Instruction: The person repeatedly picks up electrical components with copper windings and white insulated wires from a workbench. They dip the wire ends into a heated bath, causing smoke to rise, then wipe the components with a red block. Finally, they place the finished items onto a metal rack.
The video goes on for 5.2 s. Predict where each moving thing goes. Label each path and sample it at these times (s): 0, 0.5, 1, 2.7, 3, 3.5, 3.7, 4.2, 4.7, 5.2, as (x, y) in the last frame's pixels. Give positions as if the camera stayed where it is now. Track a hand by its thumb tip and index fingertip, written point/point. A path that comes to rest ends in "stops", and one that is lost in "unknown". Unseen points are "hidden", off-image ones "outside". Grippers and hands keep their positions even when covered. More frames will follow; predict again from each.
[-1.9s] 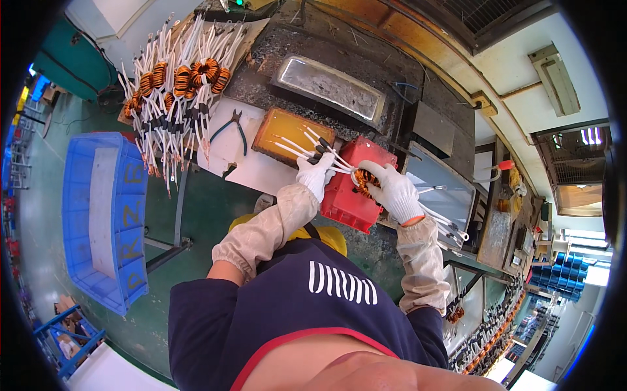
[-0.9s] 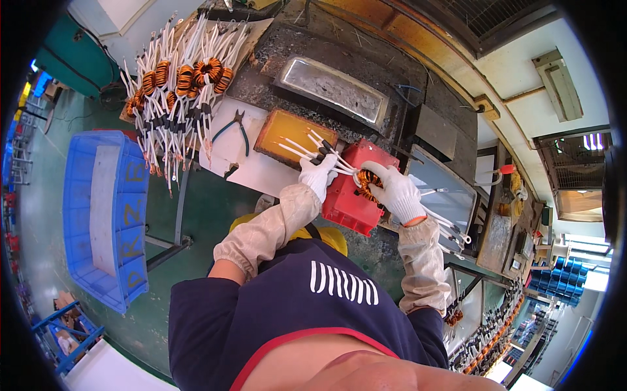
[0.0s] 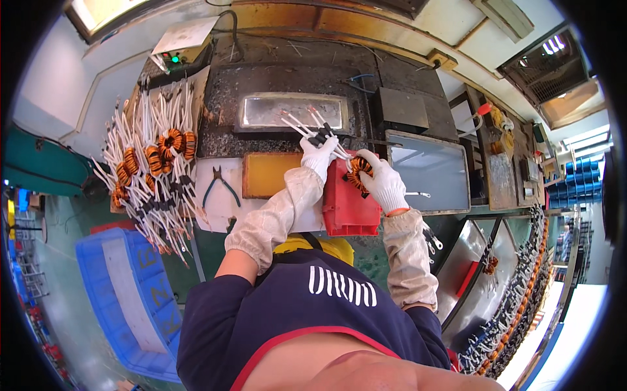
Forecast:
copper coil with white leads: (359, 173) (356, 168) (356, 168) (356, 166) (356, 166) (358, 169) (361, 177) (363, 193) (374, 205) (372, 209)
left hand: (335, 138)/(315, 134) (333, 135)/(317, 133) (333, 136)/(318, 133) (332, 135)/(322, 136) (333, 135)/(320, 135) (334, 137)/(320, 137) (340, 142)/(323, 141) (348, 154)/(330, 143) (354, 177)/(345, 158) (331, 228)/(343, 216)
right hand: (362, 174)/(362, 154) (359, 169)/(359, 148) (359, 165)/(359, 147) (359, 164)/(359, 145) (360, 164)/(359, 146) (361, 168)/(361, 149) (365, 176)/(366, 157) (366, 197)/(371, 176) (368, 209)/(387, 199) (364, 214)/(387, 212)

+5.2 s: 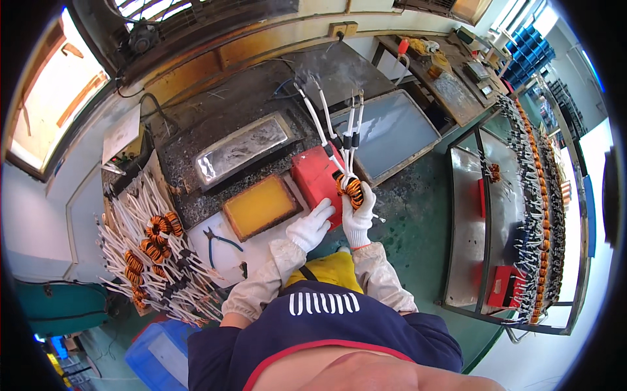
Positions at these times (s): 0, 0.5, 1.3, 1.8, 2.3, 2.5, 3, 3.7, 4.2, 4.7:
left hand: (327, 224)/(331, 209) (327, 223)/(331, 209) (325, 220)/(326, 208) (324, 219)/(327, 207) (324, 219)/(328, 207) (324, 218)/(327, 206) (331, 206)/(342, 191) (327, 150)/(342, 131) (326, 156)/(339, 142) (320, 159)/(328, 134)
right hand: (347, 197)/(365, 183) (344, 201)/(362, 183) (339, 207)/(355, 185) (342, 203)/(358, 180) (343, 201)/(360, 181) (342, 202)/(359, 181) (341, 201)/(357, 178) stops

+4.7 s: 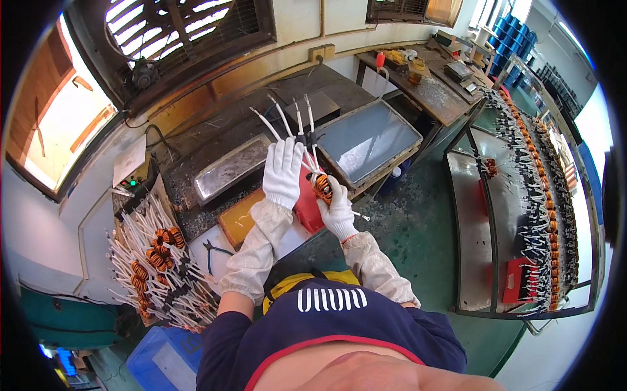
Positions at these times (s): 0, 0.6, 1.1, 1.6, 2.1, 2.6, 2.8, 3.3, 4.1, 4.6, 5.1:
copper coil with white leads: (321, 186) (324, 187) (328, 189) (329, 191) (328, 189) (328, 190) (324, 191) (358, 188) (418, 201) (419, 195) (433, 196)
left hand: (295, 166)/(298, 143) (307, 161)/(301, 154) (319, 164)/(316, 158) (323, 173)/(315, 167) (328, 197)/(310, 181) (321, 195)/(311, 181) (304, 186)/(311, 177) (335, 189)/(338, 181) (417, 206)/(420, 199) (404, 196)/(412, 199) (405, 172)/(409, 175)
right hand: (323, 201)/(332, 177) (323, 202)/(333, 178) (324, 204)/(335, 179) (325, 202)/(336, 180) (324, 202)/(339, 181) (327, 202)/(338, 181) (324, 204)/(334, 182) (361, 192)/(364, 172) (415, 197)/(408, 189) (425, 196)/(427, 181) (438, 199)/(438, 183)

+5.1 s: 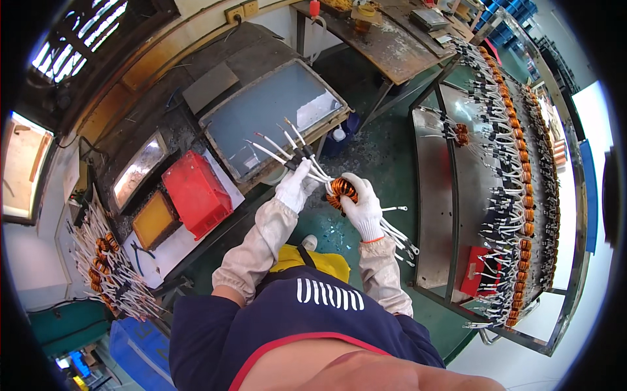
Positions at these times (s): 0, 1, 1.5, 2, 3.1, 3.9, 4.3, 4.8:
copper coil with white leads: (341, 193) (332, 157) (374, 144) (427, 175) (461, 173) (462, 160) (462, 152) (463, 146)
left hand: (303, 160)/(312, 161) (304, 144)/(308, 148) (341, 129)/(344, 131) (368, 167)/(370, 170) (343, 210)/(339, 215) (350, 204)/(346, 209) (350, 207)/(346, 212) (349, 202)/(345, 205)
right hand: (345, 198)/(347, 177) (337, 156)/(332, 140) (377, 151)/(383, 135) (424, 174)/(433, 171) (465, 178)/(467, 173) (458, 155)/(467, 164) (458, 150)/(464, 156) (359, 205)/(358, 203)

